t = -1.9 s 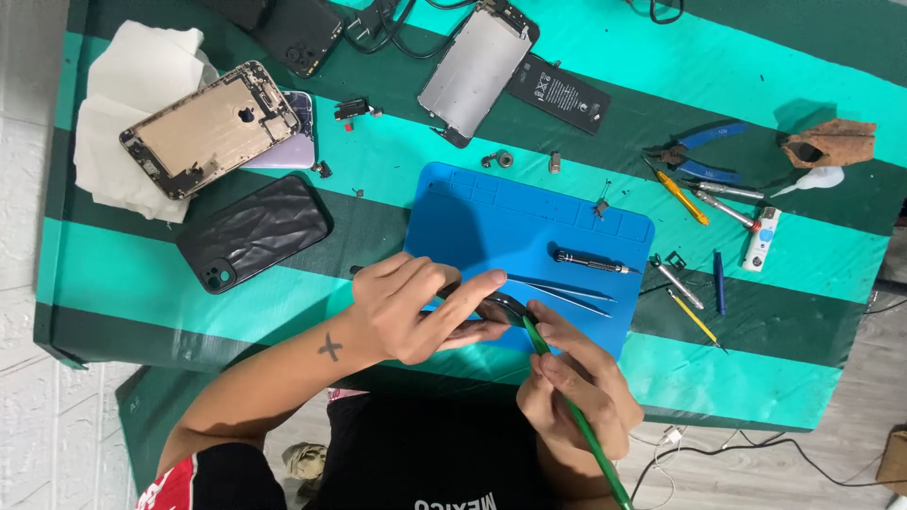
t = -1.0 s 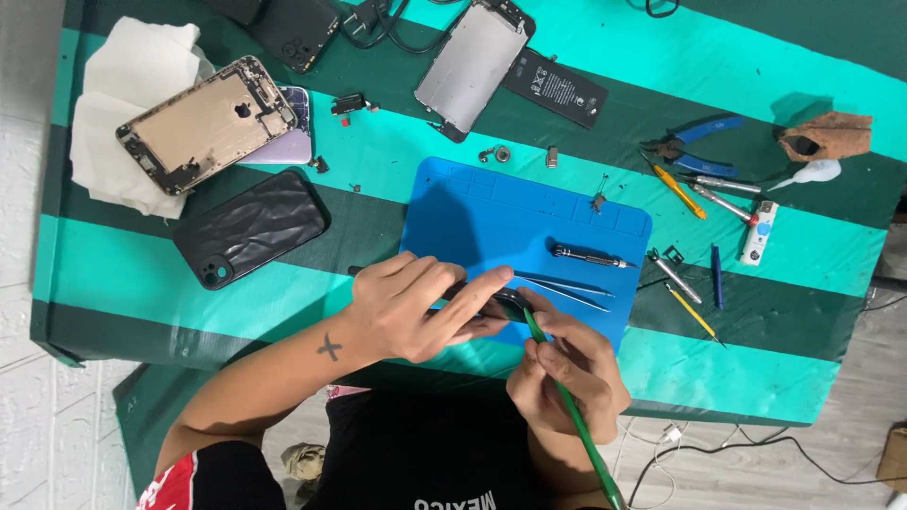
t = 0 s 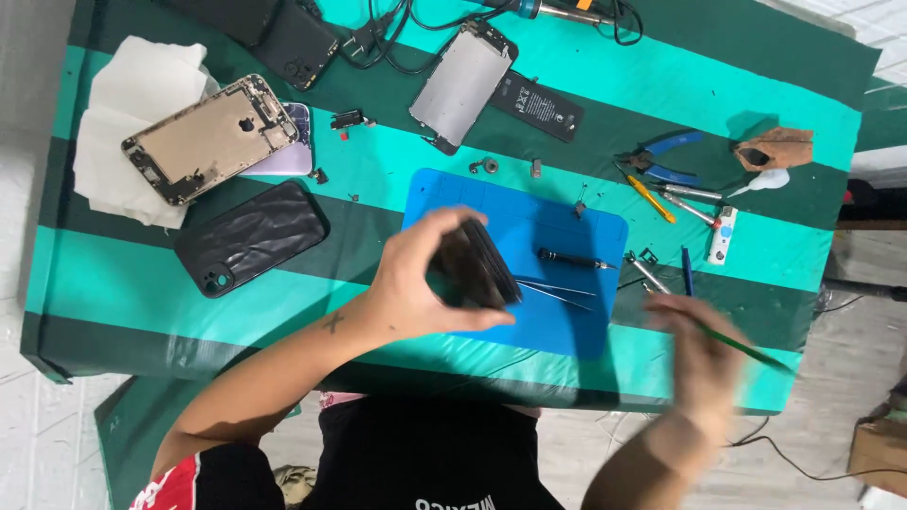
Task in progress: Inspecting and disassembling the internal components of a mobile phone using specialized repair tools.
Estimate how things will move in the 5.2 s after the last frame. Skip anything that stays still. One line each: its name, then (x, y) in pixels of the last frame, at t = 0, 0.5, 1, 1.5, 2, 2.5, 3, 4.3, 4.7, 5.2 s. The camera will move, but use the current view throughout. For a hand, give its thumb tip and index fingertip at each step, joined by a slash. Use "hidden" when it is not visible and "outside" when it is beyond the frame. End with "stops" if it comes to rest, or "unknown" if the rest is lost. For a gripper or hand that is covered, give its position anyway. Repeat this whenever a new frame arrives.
black smartphone: (478, 265) (468, 275) (469, 285) (464, 292) (468, 300) (464, 298) (456, 296) (450, 307) (449, 323) (443, 334)
green plastic pry tool: (726, 339) (642, 310) (590, 354) (585, 374) (585, 375) (579, 378) (579, 369) (567, 413) (561, 427) (557, 429)
left hand: (509, 318)/(486, 223) (472, 287)/(461, 201) (485, 316)/(444, 253) (485, 314)/(451, 280) (492, 310)/(446, 276) (492, 308)/(444, 277) (492, 319)/(448, 282) (498, 356)/(483, 307) (498, 371)/(486, 325) (498, 378)/(479, 339)
right hand: (684, 326)/(664, 315) (606, 323)/(588, 318) (577, 356)/(582, 351) (566, 374)/(555, 348) (569, 371)/(557, 347) (560, 369)/(550, 345) (571, 374)/(564, 350) (533, 383)/(534, 378) (533, 403)/(534, 388) (526, 404)/(537, 395)

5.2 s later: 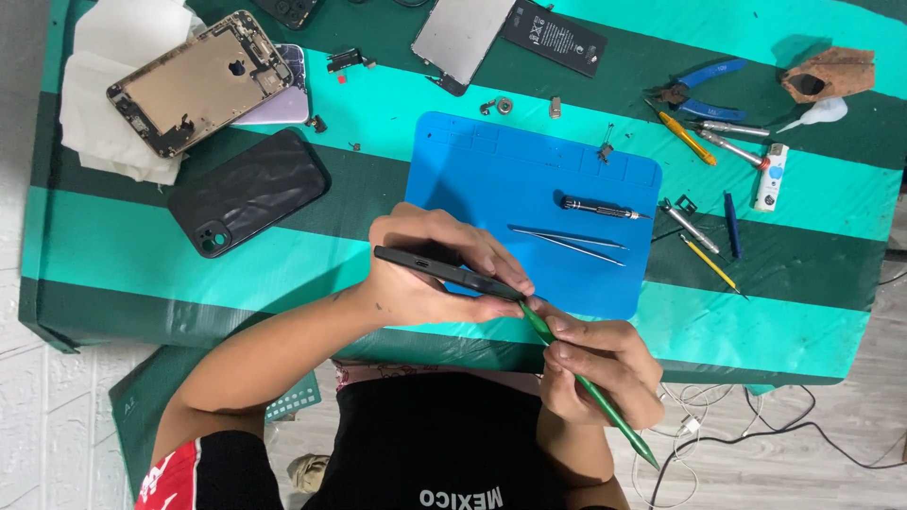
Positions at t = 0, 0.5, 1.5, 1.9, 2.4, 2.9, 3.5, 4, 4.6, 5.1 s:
black smartphone: (449, 272) (454, 275) (455, 271) (454, 265) (457, 252) (465, 241) (464, 237) (466, 232) (471, 225) (475, 218)
green plastic pry tool: (588, 384) (594, 380) (591, 373) (585, 363) (588, 347) (593, 337) (591, 332) (593, 325) (591, 322) (556, 313)
left hand: (515, 320)/(492, 275) (521, 318)/(502, 269) (527, 296)/(530, 265) (525, 285)/(528, 256) (525, 274)/(528, 245) (527, 265)/(528, 237) (525, 261)/(524, 233) (523, 259)/(526, 228) (526, 252)/(526, 220) (525, 237)/(520, 212)
right hand: (550, 357)/(562, 348) (554, 349)/(564, 342) (552, 332)/(560, 330) (547, 320)/(559, 319) (550, 304)/(561, 305) (554, 290)/(563, 295) (552, 288)/(561, 291) (553, 281)/(560, 284) (550, 270)/(558, 280) (533, 264)/(540, 263)

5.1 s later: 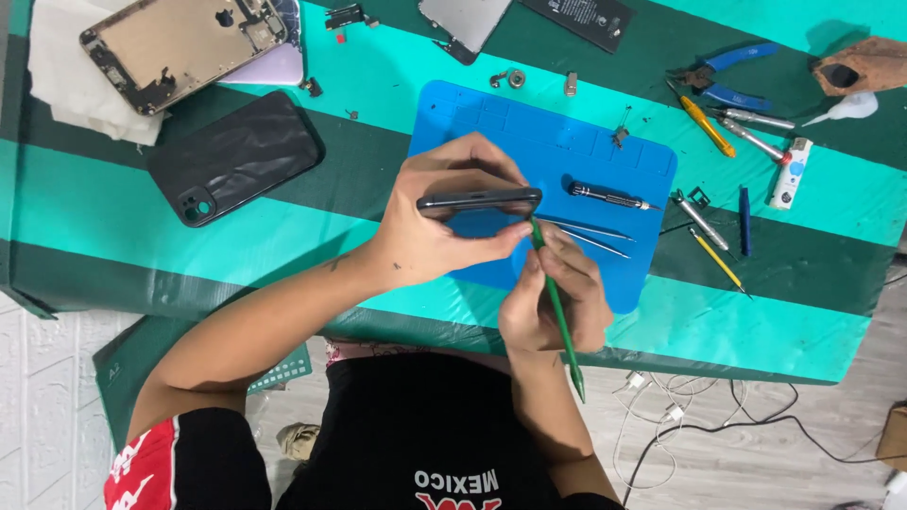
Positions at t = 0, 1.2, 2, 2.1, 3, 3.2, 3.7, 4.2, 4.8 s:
black smartphone: (479, 203) (452, 215) (475, 205) (486, 188) (551, 250) (551, 161) (536, 209) (564, 212) (565, 204)
green plastic pry tool: (558, 307) (659, 348) (599, 230) (605, 221) (646, 215) (651, 234) (579, 242) (609, 241) (591, 249)
left hand: (533, 226)/(529, 198) (511, 248)/(494, 223) (508, 246)/(491, 166) (529, 240)/(507, 170) (565, 217)/(589, 231) (563, 186)/(583, 119) (536, 133)/(543, 107) (600, 136)/(606, 104) (611, 138)/(616, 93)
right hand: (538, 255)/(545, 254) (623, 307)/(628, 296) (622, 229)/(597, 193) (623, 220)/(597, 189) (650, 217)/(636, 198) (639, 233)/(620, 207) (546, 238)/(545, 223) (600, 243)/(576, 226) (591, 259)/(560, 243)

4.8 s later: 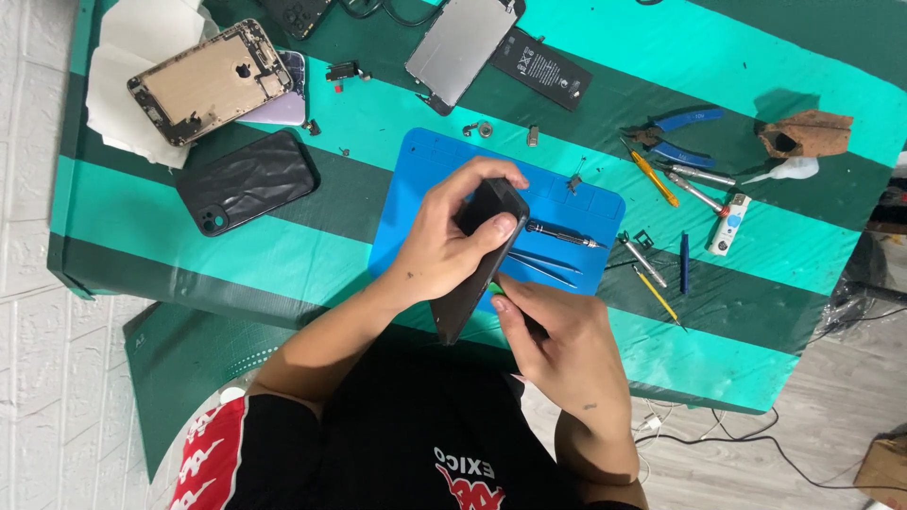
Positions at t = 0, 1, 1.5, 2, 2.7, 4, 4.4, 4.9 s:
black smartphone: (479, 259) (473, 270) (478, 297) (493, 250) (455, 258) (421, 285) (411, 274) (401, 259)
green plastic pry tool: (502, 292) (501, 292) (588, 324) (617, 312) (593, 311) (494, 296) (523, 303) (481, 281)
left hand: (513, 214)/(525, 178) (524, 216)/(548, 211) (549, 241)/(577, 253) (455, 224)/(497, 186) (464, 271)/(436, 249) (393, 304)/(409, 279) (389, 300)/(409, 262) (386, 272)/(395, 256)
right hand: (501, 300)/(479, 285) (492, 294)/(497, 279) (527, 296)/(547, 262) (554, 262)/(566, 248) (524, 291)/(557, 246) (507, 310)/(505, 289) (508, 299)/(503, 271) (469, 273)/(473, 248)

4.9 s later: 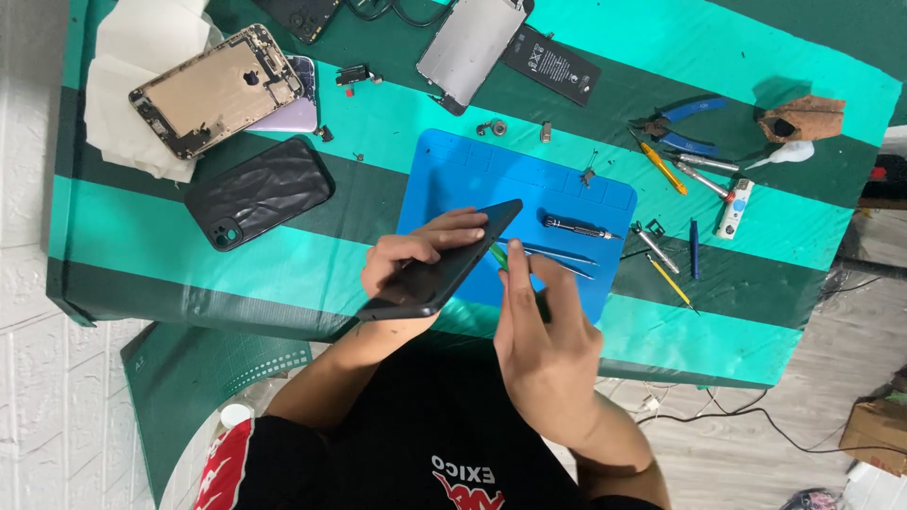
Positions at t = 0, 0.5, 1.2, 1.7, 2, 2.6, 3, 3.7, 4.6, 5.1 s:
black smartphone: (442, 264) (431, 271) (435, 298) (433, 302) (430, 295) (440, 301) (459, 255) (445, 242) (455, 268) (488, 218)
green plastic pry tool: (522, 280) (503, 269) (498, 292) (503, 308) (520, 296) (514, 281) (490, 281) (516, 328) (499, 365) (497, 301)
left hand: (430, 278)/(434, 261) (446, 287)/(456, 254) (443, 319)/(464, 290) (458, 315)/(460, 296) (445, 305)/(438, 287) (436, 313)/(451, 297) (455, 262)/(420, 202) (475, 277)/(401, 157) (456, 286)/(437, 198) (477, 257)/(490, 173)
right hand: (507, 273)/(513, 248) (497, 277)/(502, 249) (521, 301)/(533, 298) (522, 317)/(522, 314) (532, 311)/(524, 286) (518, 288)/(524, 264) (504, 281)/(489, 267) (485, 301)/(474, 281) (455, 358)/(466, 318) (466, 299)/(473, 268)

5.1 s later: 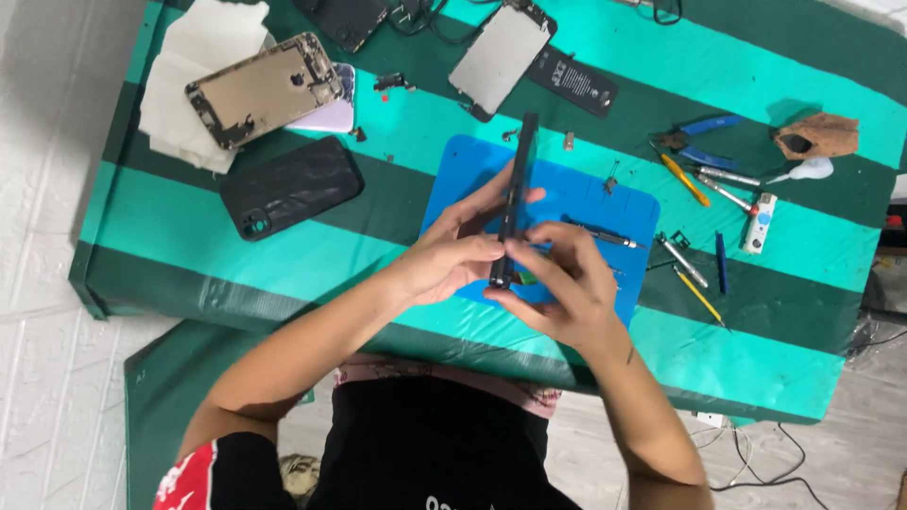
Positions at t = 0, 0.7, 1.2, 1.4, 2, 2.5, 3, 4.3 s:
black smartphone: (516, 201) (508, 182) (492, 138) (497, 138) (516, 177) (529, 178) (521, 206) (521, 207)
green plastic pry tool: (526, 278) (562, 247) (607, 237) (682, 209) (733, 122) (699, 131) (618, 197) (614, 196)
black phone back cover: hidden (553, 164) (570, 142) (617, 132) (707, 81) (693, 82) stops
left hand: (502, 245)/(515, 168) (487, 215)/(519, 169) (478, 190)/(507, 144) (487, 170)/(521, 119) (488, 162)/(542, 157) (501, 174)/(544, 158) (481, 209)/(494, 184) (477, 210)/(487, 188)
right hand: (493, 281)/(502, 239) (531, 237)/(539, 241) (564, 217)/(582, 225) (634, 191)/(647, 199) (704, 123)/(717, 123) (670, 128)/(694, 145) (576, 190)/(587, 196) (567, 192)/(579, 202)

